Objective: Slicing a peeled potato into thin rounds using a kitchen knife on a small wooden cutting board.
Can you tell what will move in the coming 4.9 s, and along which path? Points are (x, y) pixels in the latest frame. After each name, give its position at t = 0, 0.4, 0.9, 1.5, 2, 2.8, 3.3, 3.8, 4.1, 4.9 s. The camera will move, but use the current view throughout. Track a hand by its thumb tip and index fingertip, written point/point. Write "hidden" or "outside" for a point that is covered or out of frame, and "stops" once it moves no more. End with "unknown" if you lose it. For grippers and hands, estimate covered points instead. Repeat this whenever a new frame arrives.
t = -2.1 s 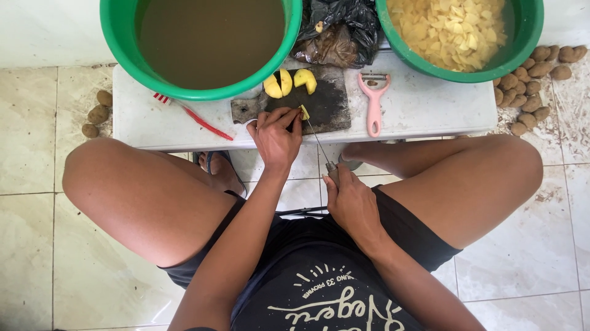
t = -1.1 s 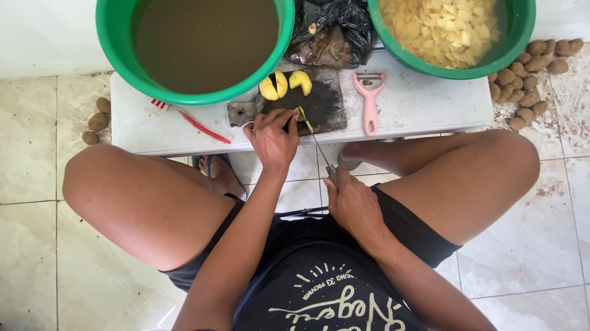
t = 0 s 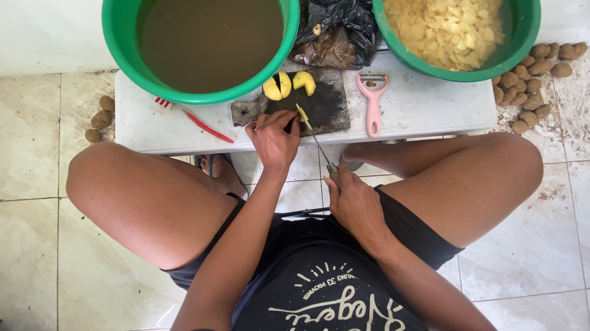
kitchen knife: (325, 156) (322, 151) (327, 154) (339, 146) (339, 146) (342, 144) (344, 147) (348, 152) (338, 152) (325, 156)
left hand: (297, 118)/(298, 114) (296, 118)/(297, 114) (297, 118)/(297, 114) (285, 111)/(285, 106) (290, 113)/(289, 109) (315, 110)/(316, 106) (295, 102)/(299, 98) (296, 106)/(303, 96) (298, 125)/(291, 115) (296, 121)/(295, 116)
right hand: (329, 180)/(340, 169) (326, 177)/(337, 166) (330, 177)/(341, 167) (343, 174)/(355, 163) (343, 172)/(356, 160) (349, 169)/(355, 151) (349, 177)/(359, 159) (355, 182)/(366, 164) (342, 177)/(353, 161) (330, 183)/(339, 167)

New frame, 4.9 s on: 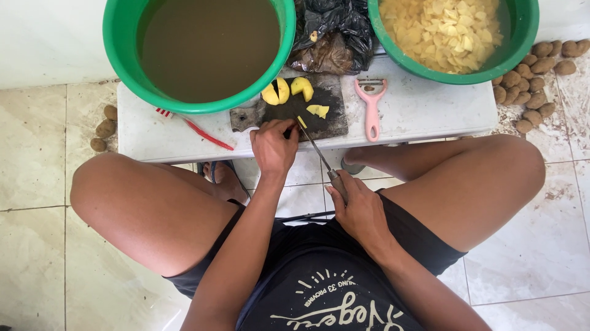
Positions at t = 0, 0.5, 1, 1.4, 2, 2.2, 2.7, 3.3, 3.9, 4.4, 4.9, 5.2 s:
kitchen knife: (324, 162) (324, 164) (317, 150) (328, 165) (336, 157) (338, 159) (336, 154) (328, 156) (324, 161) (326, 161) (321, 160) (319, 155)
left hand: (295, 127)/(295, 122) (294, 128)/(295, 124) (295, 128)/(296, 125) (295, 126)/(296, 123) (309, 124)/(305, 118) (318, 125)/(312, 117) (291, 132)/(290, 125) (294, 127)/(294, 127) stops
right hand: (330, 188)/(338, 172) (328, 191)/(337, 175) (321, 176)/(331, 163) (334, 192)/(345, 177) (341, 183)/(350, 167) (340, 183)/(349, 166) (338, 182)/(348, 165) (332, 185)/(342, 169) (327, 186)/(336, 170) (329, 186)/(338, 168) (327, 187)/(335, 170) (324, 179)/(334, 164)

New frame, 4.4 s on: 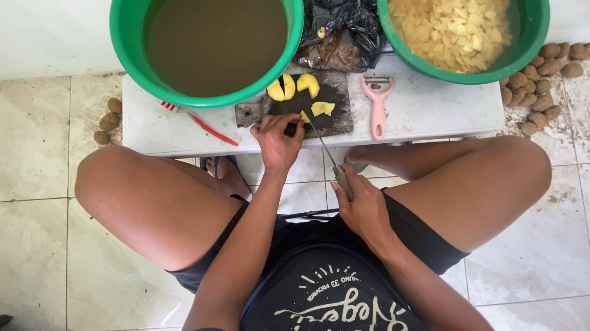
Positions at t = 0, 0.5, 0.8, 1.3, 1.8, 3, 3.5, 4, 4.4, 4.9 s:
right hand: (334, 183)/(343, 166) (331, 184)/(340, 167) (329, 176)/(338, 161) (342, 195)/(352, 179) (334, 183)/(345, 167) (334, 185)/(344, 165) (330, 182)/(340, 166) stops

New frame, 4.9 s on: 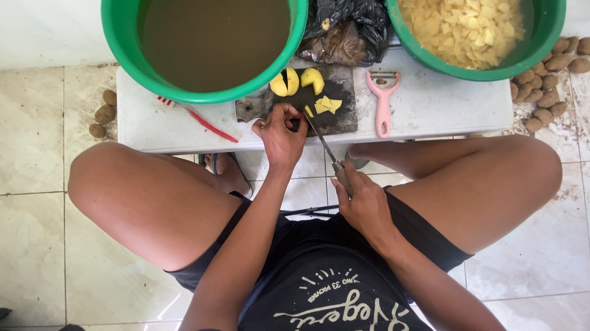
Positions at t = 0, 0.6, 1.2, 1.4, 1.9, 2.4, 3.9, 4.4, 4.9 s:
kitchen knife: (330, 153) (330, 148) (341, 150) (346, 149) (347, 150) (343, 150) (328, 157) (326, 149) (333, 159)
left hand: (304, 118)/(295, 117) (304, 120)/(298, 117) (304, 121)/(303, 108) (312, 122)/(315, 108) (319, 120)/(322, 105) (297, 119)/(303, 108) (297, 119)/(297, 116) stops
right hand: (335, 181)/(342, 163) (334, 174)/(345, 159) (344, 177)/(356, 161) (354, 177)/(359, 157) (354, 178)/(359, 159) (342, 180)/(355, 162) (333, 188)/(342, 167) (331, 179)/(338, 160) (338, 192)/(347, 173)

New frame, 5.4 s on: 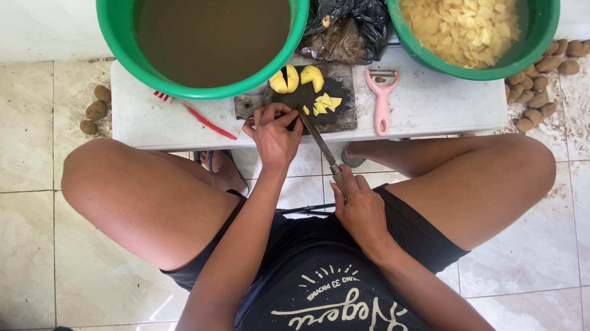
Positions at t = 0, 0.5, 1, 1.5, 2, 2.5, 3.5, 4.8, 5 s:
kitchen knife: (328, 155) (334, 158) (330, 158) (333, 159) (331, 156) (343, 148) (357, 149) (374, 137) (374, 136)
left hand: (298, 116)/(298, 112) (298, 116)/(299, 115) (298, 116)/(298, 115) (297, 115)/(299, 114) (290, 114)/(294, 112) (293, 115)/(297, 110) (328, 114)/(332, 105) (313, 89)/(319, 79) (314, 90)/(318, 84)
right hand: (333, 186)/(341, 168) (339, 189)/(348, 172) (335, 190)/(343, 171) (338, 189)/(347, 172) (337, 187)/(345, 169) (345, 178)/(356, 161) (372, 184)/(371, 161) (382, 174)/(390, 153) (380, 172)/(388, 150)

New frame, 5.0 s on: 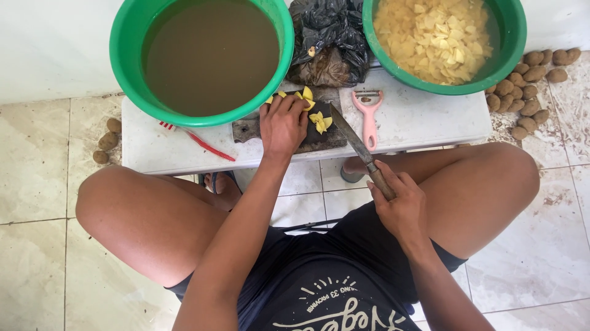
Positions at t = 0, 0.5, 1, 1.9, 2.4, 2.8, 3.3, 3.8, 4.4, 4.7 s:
kitchen knife: (362, 151) (360, 153) (355, 172) (334, 161) (330, 161) (327, 163) (326, 165) (322, 164) (318, 165) (317, 166)
peeled potato chunk: (307, 104) (304, 115) (301, 120) (294, 132) (296, 132) stops
left hand: (304, 112)/(307, 106) (303, 121)/(304, 107) (300, 126)/(302, 114) (297, 137)/(292, 116) (301, 136)/(297, 127) (299, 137)/(301, 134) (301, 139)/(301, 136) (299, 138)/(295, 127) (299, 136)/(296, 128) (297, 133)/(296, 127)
right hand: (371, 184)/(376, 164) (367, 186)/(374, 164) (355, 196)/(363, 175) (341, 189)/(348, 171) (337, 190)/(345, 171) (331, 192)/(339, 174) (329, 194)/(338, 175) (327, 193)/(335, 175) (322, 194)/(329, 175) (319, 195)/(326, 177)

